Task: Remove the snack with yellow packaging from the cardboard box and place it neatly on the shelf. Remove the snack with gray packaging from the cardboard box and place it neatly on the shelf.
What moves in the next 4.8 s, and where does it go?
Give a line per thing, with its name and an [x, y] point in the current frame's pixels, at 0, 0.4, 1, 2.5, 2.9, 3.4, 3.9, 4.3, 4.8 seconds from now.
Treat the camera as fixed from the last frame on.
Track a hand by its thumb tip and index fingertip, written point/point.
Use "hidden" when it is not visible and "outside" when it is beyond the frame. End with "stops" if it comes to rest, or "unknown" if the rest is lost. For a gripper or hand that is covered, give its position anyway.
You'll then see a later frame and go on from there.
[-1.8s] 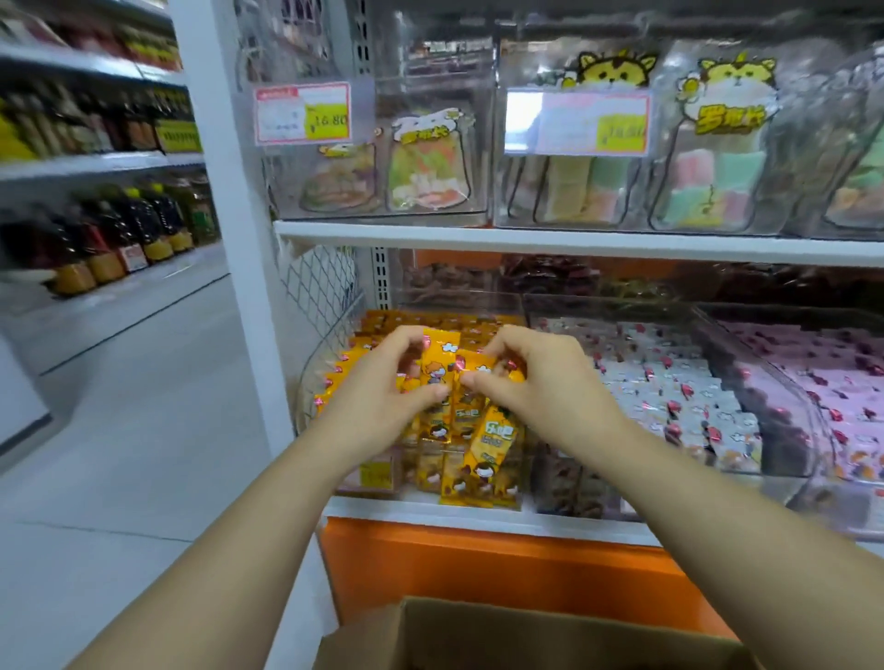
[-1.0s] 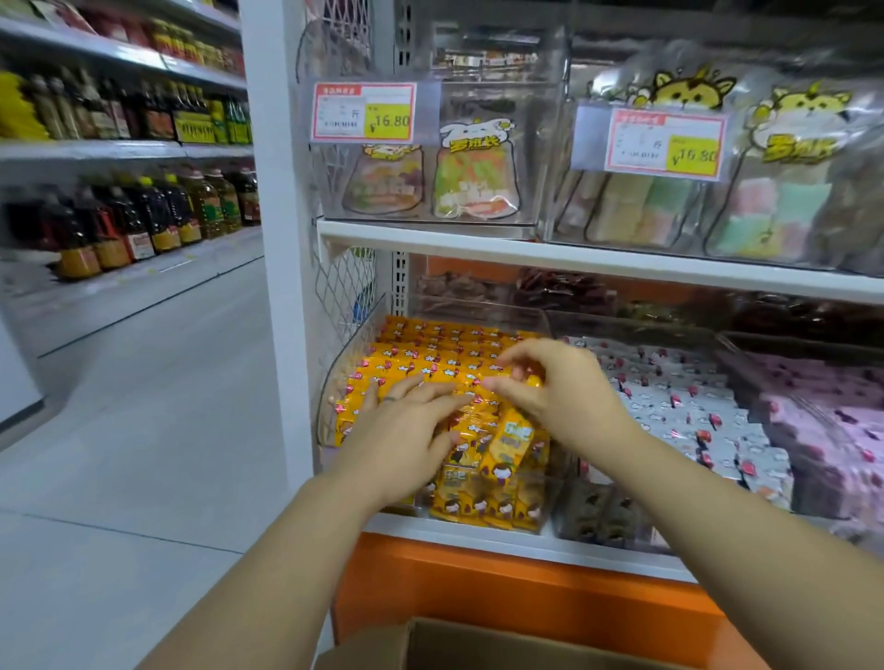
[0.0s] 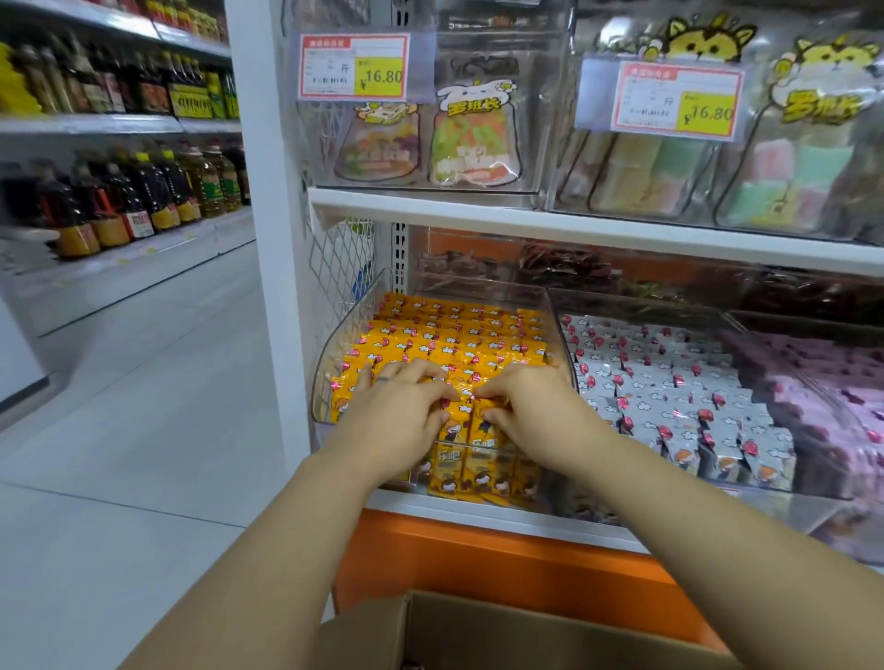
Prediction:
yellow snack packet: [450, 439] [448, 448] [446, 459] [440, 451] [440, 451] [440, 451] [440, 451] hidden hidden
yellow snack packet: [483, 445] [477, 461] [473, 466] [469, 458] [469, 458] [469, 458] [469, 458] hidden hidden
gray snack packet: hidden hidden hidden outside outside outside outside outside [801, 455]
gray snack packet: hidden hidden hidden outside outside outside [627, 649] [719, 555] [755, 482]
gray snack packet: hidden hidden hidden hidden hidden hidden [603, 580] [655, 487] [701, 409]
left hand: [451, 403]/[463, 384] [449, 421]/[461, 405] [446, 400]/[448, 395] outside outside outside [632, 589]/[651, 589] [694, 486]/[713, 488] [737, 419]/[759, 415]
right hand: [478, 401]/[466, 378] [477, 429]/[462, 409] [493, 452]/[466, 424] outside outside outside [780, 605]/[771, 578] [856, 460]/[835, 409] [772, 465]/[784, 401]

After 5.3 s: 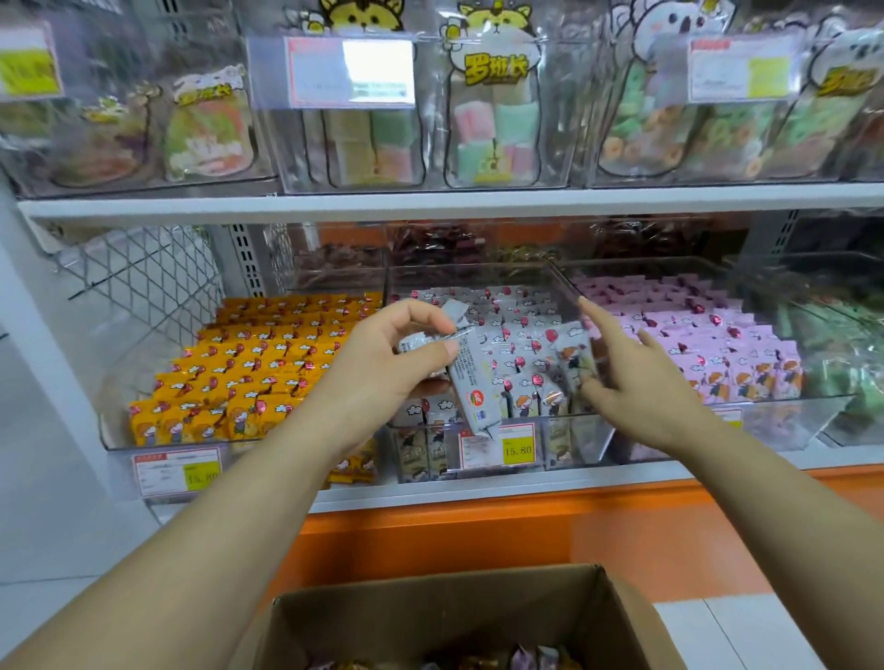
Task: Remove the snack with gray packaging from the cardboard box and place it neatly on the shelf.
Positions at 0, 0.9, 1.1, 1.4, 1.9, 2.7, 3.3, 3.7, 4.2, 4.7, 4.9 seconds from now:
gray snack packet: [576, 359] [587, 394] [585, 397] [592, 411] [605, 427] [605, 427] [605, 427] hidden hidden hidden hidden
gray snack packet: [474, 380] [487, 388] [486, 390] [486, 396] [486, 371] [450, 375] [446, 377] [455, 372] [462, 344] [500, 338] [510, 308]
gray snack packet: [418, 341] [432, 359] [432, 363] [434, 364] [434, 369] [556, 354] [569, 345] [531, 336] [511, 359] [558, 337] [569, 322]
left hand: [455, 341]/[453, 334] [470, 352]/[468, 347] [471, 356]/[471, 351] [468, 357]/[469, 351] [451, 341]/[446, 335] [460, 352]/[448, 312] [416, 327]/[412, 295] [432, 352]/[418, 325] [438, 340]/[437, 342] [505, 355]/[506, 293] [523, 321]/[523, 272]
right hand: [584, 372]/[574, 294] [611, 402]/[593, 373] [599, 392]/[596, 376] [594, 390]/[606, 381] [611, 355]/[599, 358] [556, 365]/[564, 325] [576, 339]/[587, 299] [534, 330]/[536, 286] [524, 350]/[530, 309] [537, 340]/[536, 275] [564, 318]/[576, 248]

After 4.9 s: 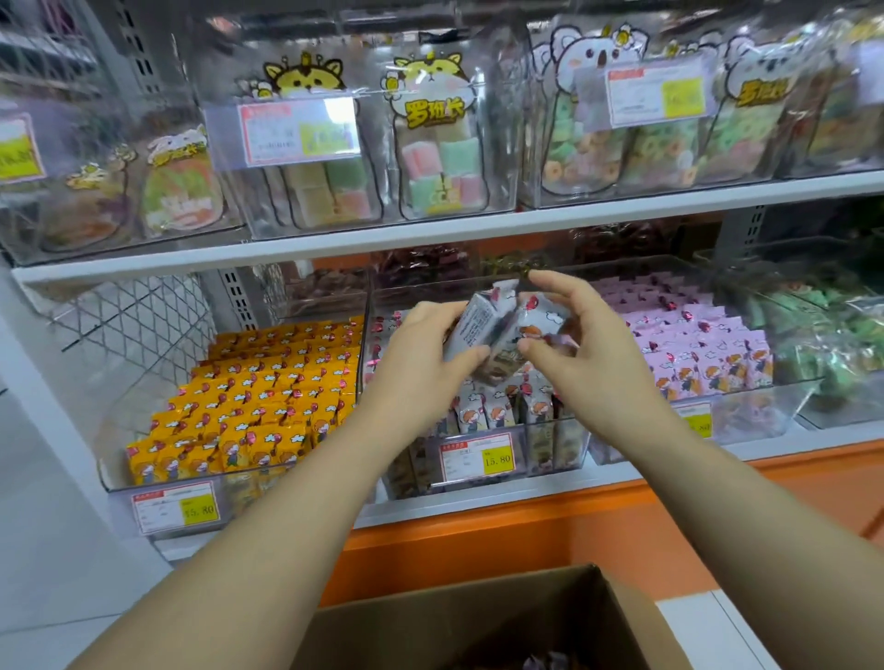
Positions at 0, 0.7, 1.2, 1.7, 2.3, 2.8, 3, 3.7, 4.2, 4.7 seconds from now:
gray snack packet: [472, 326] [433, 352] [401, 356] [368, 346] [389, 361] [444, 355] [510, 329] [608, 344] [593, 359] [595, 358]
gray snack packet: [525, 336] [534, 366] [523, 378] [519, 400] [517, 406] [529, 393] hidden hidden hidden hidden
left hand: [485, 337]/[482, 291] [438, 362]/[416, 302] [403, 363]/[379, 313] [375, 355]/[332, 299] [391, 368]/[365, 328] [443, 359]/[425, 310] [515, 333]/[502, 279] [517, 371]/[526, 356] [521, 398]/[540, 365] [502, 396]/[540, 369]
right hand: [520, 332]/[524, 267] [537, 344]/[532, 322] [525, 356]/[517, 338] [522, 382]/[511, 373] [516, 397]/[513, 392] [514, 376]/[507, 363] [517, 342]/[508, 290] [609, 339]/[618, 302] [593, 352]/[598, 312] [594, 350]/[596, 310]

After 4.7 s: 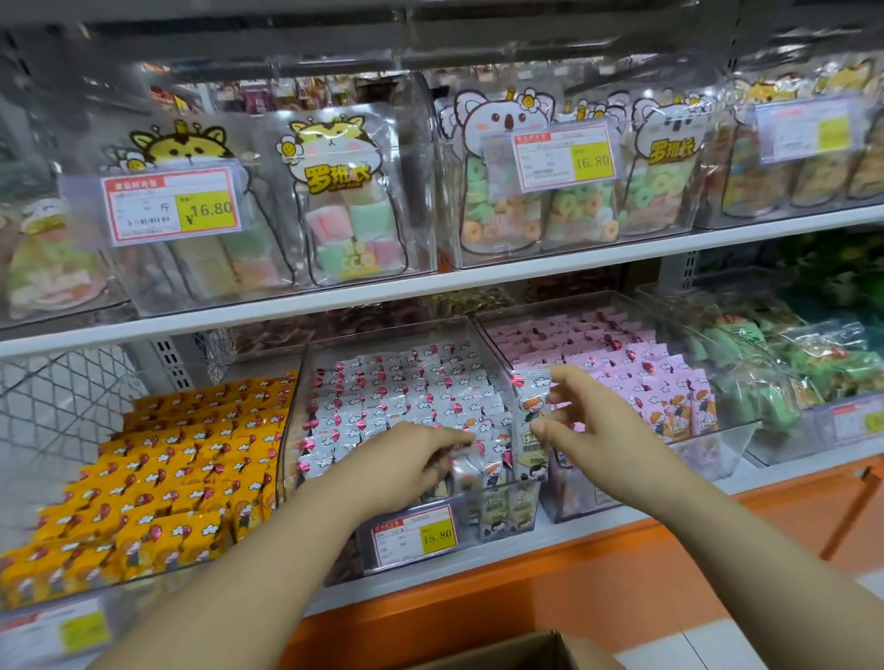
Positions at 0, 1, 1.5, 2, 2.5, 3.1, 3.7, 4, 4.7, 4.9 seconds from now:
gray snack packet: [532, 421] [522, 424] [526, 424] [525, 424] [551, 388] [546, 390] [501, 423] [502, 435] [503, 441] [500, 434]
left hand: [443, 460]/[482, 427] [457, 418]/[457, 408] [458, 405]/[464, 398] [470, 444]/[460, 420] [501, 456]/[492, 409] [524, 463]/[513, 444] [489, 457]/[479, 429] [489, 481]/[482, 446] [482, 473]/[474, 432] [487, 474]/[470, 440]
right hand: [530, 413]/[530, 369] [521, 414]/[519, 371] [525, 410]/[525, 366] [523, 413]/[524, 371] [549, 384]/[553, 348] [549, 393]/[553, 351] [492, 407]/[491, 372] [487, 405]/[491, 405] [503, 419]/[497, 405] [505, 412]/[493, 402]

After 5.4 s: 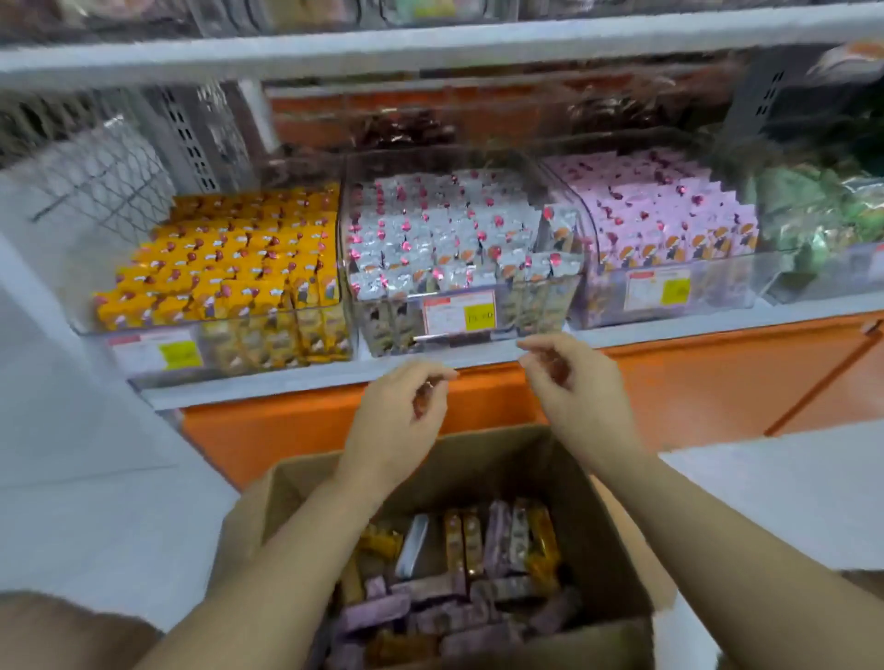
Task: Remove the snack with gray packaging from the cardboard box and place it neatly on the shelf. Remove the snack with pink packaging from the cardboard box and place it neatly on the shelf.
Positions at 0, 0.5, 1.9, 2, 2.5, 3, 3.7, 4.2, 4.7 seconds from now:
pink snack packet: [374, 611] [374, 611] [389, 580] [391, 579] [398, 541] [405, 465] [553, 256] [775, 134] [754, 227]
bunch of pink snack packets: hidden [438, 608] [426, 569] [419, 566] [430, 551] [456, 487] [635, 321] [825, 218] outside
left hand: [445, 382]/[459, 374] [378, 524]/[387, 514] [402, 589]/[393, 574] [405, 593]/[395, 576] [408, 561]/[404, 536] [408, 477]/[417, 437] [542, 265]/[519, 275] [751, 150]/[748, 70] [734, 238]/[721, 200]
right hand: [525, 360]/[514, 347] [494, 513]/[491, 486] [439, 628]/[410, 538] [431, 626]/[403, 556] [438, 593]/[421, 548] [470, 518]/[431, 465] [605, 371]/[609, 301] [773, 267]/[815, 211] [879, 221]/outside

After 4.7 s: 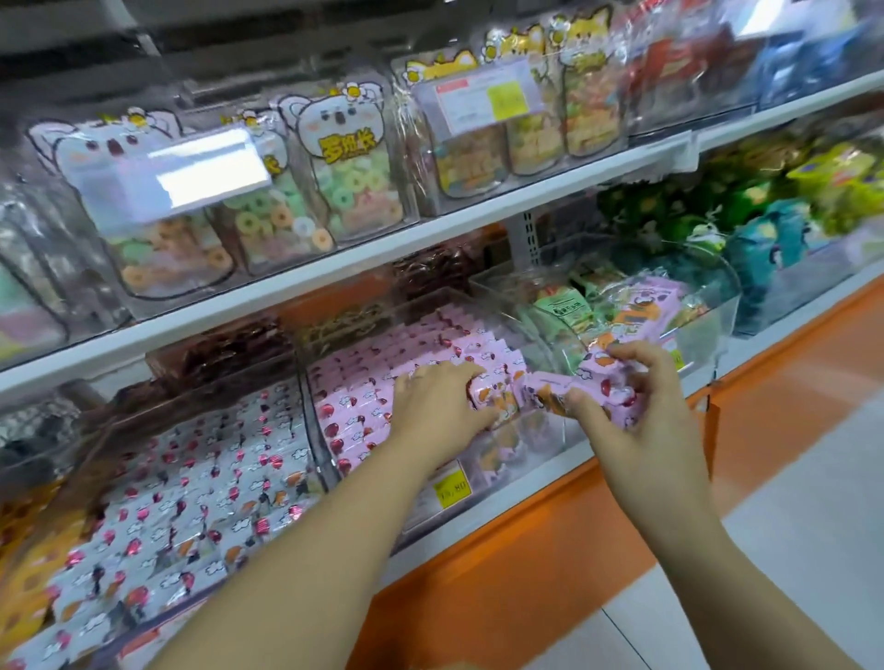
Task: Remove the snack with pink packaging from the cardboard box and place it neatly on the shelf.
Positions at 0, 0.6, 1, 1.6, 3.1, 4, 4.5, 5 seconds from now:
bunch of pink snack packets: [615, 352] [612, 335] [591, 348] [537, 344] [508, 395] hidden hidden hidden
left hand: [498, 398]/[480, 359] [539, 394]/[544, 365] [516, 336]/[481, 279] [510, 373]/[511, 314] [457, 431]/[472, 408] outside outside outside
right hand: [565, 384]/[603, 349] [575, 370]/[605, 344] [584, 370]/[595, 366] [528, 337]/[523, 314] [512, 452]/[498, 411] outside outside outside

